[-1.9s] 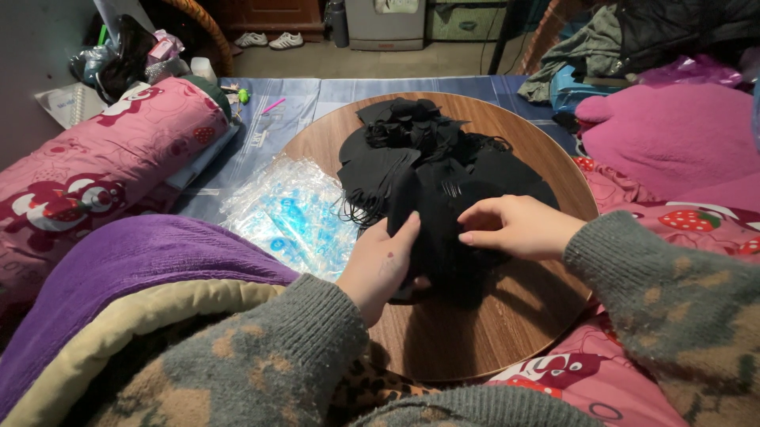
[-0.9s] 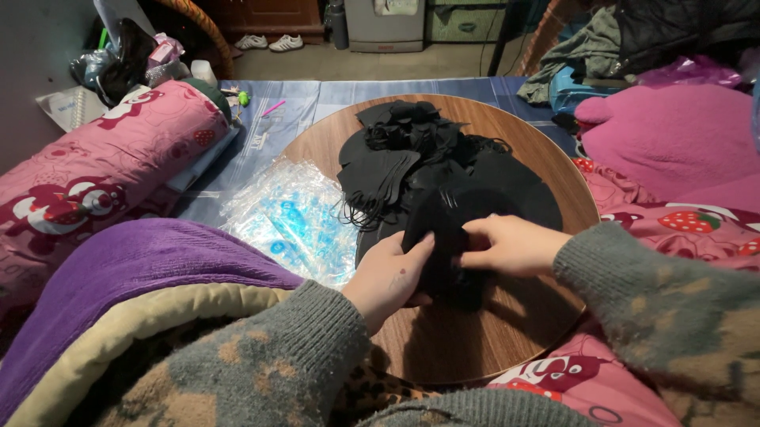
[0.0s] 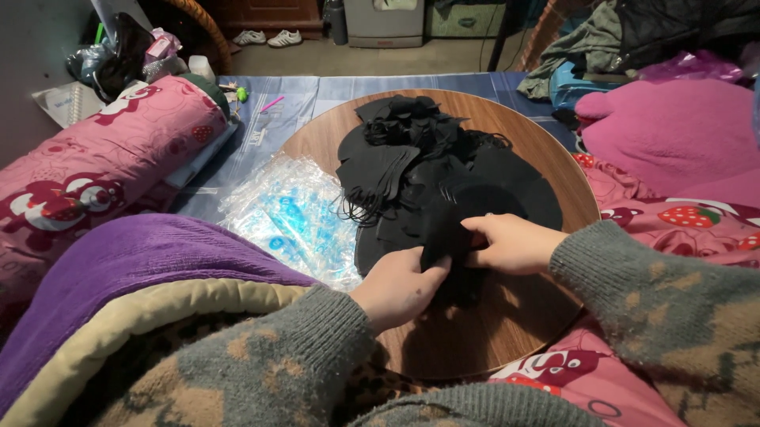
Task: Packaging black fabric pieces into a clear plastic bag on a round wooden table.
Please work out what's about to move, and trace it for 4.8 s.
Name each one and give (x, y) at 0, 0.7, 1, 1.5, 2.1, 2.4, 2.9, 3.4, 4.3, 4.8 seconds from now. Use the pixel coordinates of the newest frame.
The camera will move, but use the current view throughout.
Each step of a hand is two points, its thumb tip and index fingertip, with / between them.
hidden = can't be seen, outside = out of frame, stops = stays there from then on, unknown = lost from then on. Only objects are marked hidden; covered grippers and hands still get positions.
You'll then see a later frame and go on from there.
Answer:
stack of black fabric masks: (444, 243) (435, 225) (422, 217) (422, 216) (407, 206) (393, 209) (388, 209) (389, 210) (390, 209) (384, 204)
left hand: (450, 265)/(442, 282) (427, 230)/(427, 244) (436, 228)/(430, 249) (437, 225)/(434, 247) (393, 185)/(401, 205) (372, 182)/(384, 203) (370, 187)/(380, 207) (374, 188)/(386, 208) (375, 187)/(387, 207) (369, 181)/(380, 201)
right hand: (460, 263)/(455, 246) (448, 180)/(440, 165) (425, 217)/(418, 158) (427, 214)/(419, 159) (478, 203)/(469, 175) (461, 229)/(460, 205) (443, 257)/(438, 222) (439, 250)/(437, 237) (428, 264)/(431, 241) (430, 266)/(428, 248)

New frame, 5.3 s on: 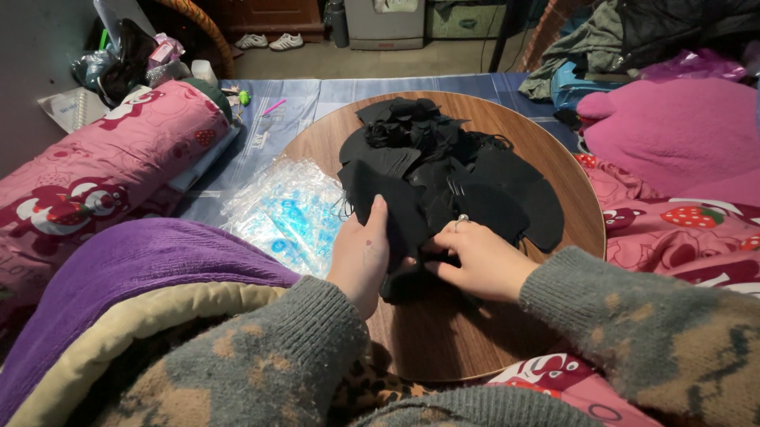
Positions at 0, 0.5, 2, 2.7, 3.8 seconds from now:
stack of black fabric masks: (389, 211) (405, 221) (404, 220) (403, 219) (408, 223)
left hand: (379, 194)/(388, 213) (395, 206)/(399, 225) (398, 207)/(406, 226) (396, 209)/(404, 231) (397, 215)/(401, 232)
right hand: (434, 267)/(434, 256) (436, 271)/(439, 263) (430, 280)/(434, 270) stops

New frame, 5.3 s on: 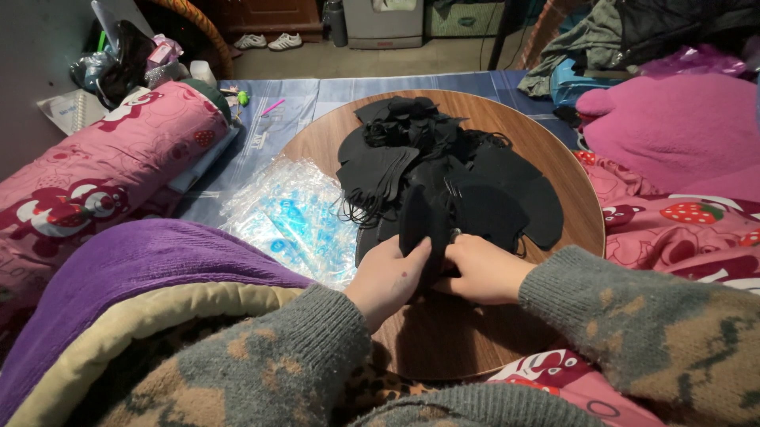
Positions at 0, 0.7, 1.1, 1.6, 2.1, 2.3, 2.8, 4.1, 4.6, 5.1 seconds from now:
stack of black fabric masks: (422, 230) (423, 232) (425, 233) (428, 237) (428, 235) (428, 232) (423, 214) (428, 202) (428, 205) (407, 199)
left hand: (427, 238)/(422, 257) (434, 242)/(427, 260) (437, 248)/(429, 259) (437, 261)/(431, 268) (436, 264)/(431, 270) (429, 251)/(428, 262) (431, 218)/(430, 230) (431, 224)/(426, 202) (429, 224)/(423, 199) (402, 198)/(414, 195)
right hand: (430, 287)/(441, 277) (435, 282)/(442, 273) (438, 280)/(442, 272) (448, 278)/(449, 272) (455, 278)/(451, 271) (451, 276)/(449, 268) (448, 182)/(436, 169) (425, 197)/(421, 157) (423, 201)/(417, 160) (486, 203)/(510, 179)

